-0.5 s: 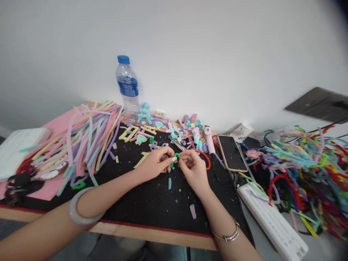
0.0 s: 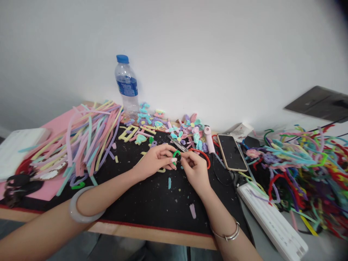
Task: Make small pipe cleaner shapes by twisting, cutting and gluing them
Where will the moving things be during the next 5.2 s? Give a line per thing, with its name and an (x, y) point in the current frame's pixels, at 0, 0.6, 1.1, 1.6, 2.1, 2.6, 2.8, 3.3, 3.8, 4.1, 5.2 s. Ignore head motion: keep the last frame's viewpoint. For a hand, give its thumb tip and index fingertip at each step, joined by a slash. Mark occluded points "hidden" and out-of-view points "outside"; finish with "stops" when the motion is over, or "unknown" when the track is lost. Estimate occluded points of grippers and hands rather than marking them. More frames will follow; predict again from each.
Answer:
short green pipe cleaner piece: (177, 155) (176, 160) (176, 158) (175, 160) (174, 160) (173, 161) (177, 164) (178, 162) (177, 160) (177, 161) (177, 157)
left hand: (178, 159)/(177, 153) (177, 158)/(177, 155) (176, 160)/(176, 153) (176, 159)/(175, 156) (174, 153)/(172, 155) (176, 156)/(172, 159) (176, 156)/(175, 161) (174, 158)/(176, 160) (173, 158)/(176, 158) (173, 156)/(173, 160) (173, 157)/(174, 156)
right hand: (181, 158)/(178, 158) (180, 159)/(175, 159) (181, 158)/(173, 157) (179, 159)/(174, 159) (175, 163)/(171, 158) (176, 162)/(172, 163) (179, 159)/(175, 164) (179, 158)/(177, 162) (179, 157)/(178, 161) (178, 158)/(177, 160) (182, 156)/(180, 157)

